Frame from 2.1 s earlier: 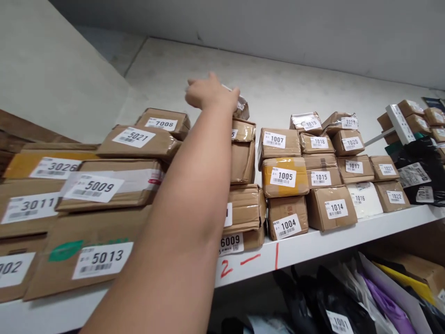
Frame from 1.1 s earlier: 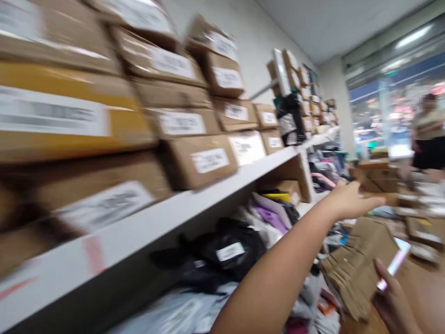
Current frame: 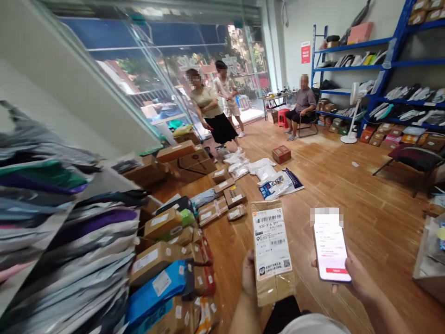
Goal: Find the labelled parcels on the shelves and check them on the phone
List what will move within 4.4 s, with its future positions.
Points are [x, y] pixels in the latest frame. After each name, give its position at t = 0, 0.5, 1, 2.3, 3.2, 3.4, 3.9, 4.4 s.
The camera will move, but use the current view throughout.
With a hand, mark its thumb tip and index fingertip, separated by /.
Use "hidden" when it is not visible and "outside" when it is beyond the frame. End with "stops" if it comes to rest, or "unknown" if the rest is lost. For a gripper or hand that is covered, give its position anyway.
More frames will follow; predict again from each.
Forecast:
brown cardboard parcel with shipping label: [273, 252] [271, 174] [274, 163] [276, 156] [276, 153] [275, 148] [276, 149] [277, 154]
smartphone: [331, 247] [298, 182] [293, 161] [295, 157] stops
left hand: [261, 253]/[270, 240] [265, 175]/[275, 169] [267, 161]/[275, 157] [269, 154]/[278, 150] [270, 152]/[279, 148] [270, 148]/[278, 143] [271, 149]/[280, 145] [270, 153]/[279, 149]
right hand: [341, 258]/[325, 236] [298, 183]/[307, 179] [289, 158]/[302, 163] [289, 157]/[304, 157] [288, 155]/[303, 156] stops

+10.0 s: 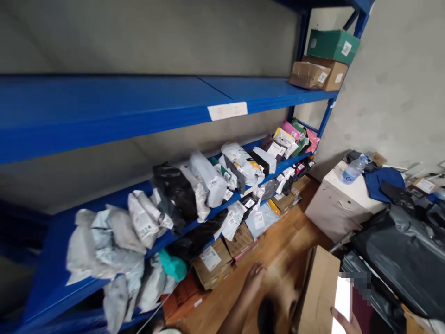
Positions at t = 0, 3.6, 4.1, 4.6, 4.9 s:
brown cardboard parcel with shipping label: [318, 292] [356, 267] hidden hidden hidden
smartphone: [342, 304] [366, 241] [352, 293] outside outside
dark grey mailer bag labelled 7022: hidden hidden [346, 287] outside hidden
right hand: [329, 300]/[328, 288] [360, 242]/[352, 236] unknown

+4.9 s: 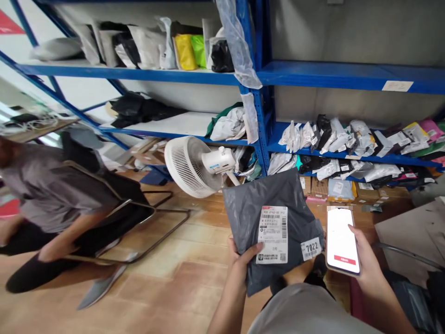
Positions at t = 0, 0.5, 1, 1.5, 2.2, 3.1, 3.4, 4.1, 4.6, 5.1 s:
brown cardboard parcel with shipping label: hidden hidden hidden hidden hidden hidden hidden hidden [284, 261] [283, 250]
smartphone: [342, 240] [293, 266] [279, 255] [278, 255] [284, 257] [286, 258] [286, 257] [286, 253] [296, 257] [296, 243]
dark grey mailer bag labelled 7022: [273, 231] [241, 243] [240, 239] [240, 237] [241, 236] [242, 236] [242, 236] [239, 236] [236, 242] [226, 246]
left hand: [260, 242]/[245, 232] [239, 260]/[222, 247] [241, 255]/[224, 244] [241, 255]/[223, 243] [244, 257]/[225, 243] [243, 256]/[225, 242] [244, 257]/[225, 244] [245, 255]/[226, 245] [236, 257]/[218, 255] [220, 262]/[204, 262]
right hand: [342, 226]/[333, 229] [303, 269]/[287, 250] [279, 291]/[278, 236] [279, 291]/[279, 236] [286, 296]/[283, 238] [285, 298]/[283, 238] [286, 297]/[284, 238] [283, 294]/[285, 233] [295, 231]/[294, 235] [304, 220]/[283, 231]

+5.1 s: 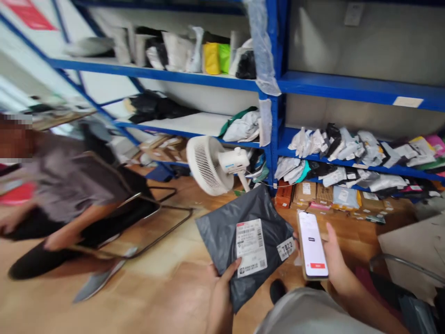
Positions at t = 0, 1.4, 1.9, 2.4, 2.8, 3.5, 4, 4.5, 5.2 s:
brown cardboard parcel with shipping label: [301, 250] hidden hidden outside outside hidden hidden hidden outside
smartphone: [313, 244] hidden hidden outside outside outside hidden hidden outside
dark grey mailer bag labelled 7022: [245, 244] outside outside outside hidden hidden hidden hidden hidden
left hand: [241, 259]/[224, 258] outside outside unknown

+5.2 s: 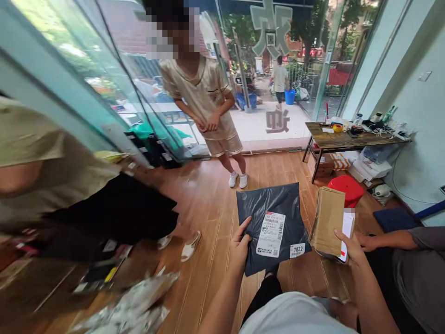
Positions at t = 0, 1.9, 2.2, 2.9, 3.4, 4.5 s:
brown cardboard parcel with shipping label: [328, 222] [307, 165] [316, 172] [289, 285] outside outside
smartphone: [346, 236] [313, 166] [315, 179] outside outside hidden
dark grey mailer bag labelled 7022: [273, 227] [323, 179] [318, 202] [297, 303] outside outside
left hand: [249, 236]/[250, 217] [310, 161]/[311, 165] unknown
right hand: [332, 230]/[331, 220] [302, 158]/[315, 170] [304, 167]/[318, 184] outside outside unknown

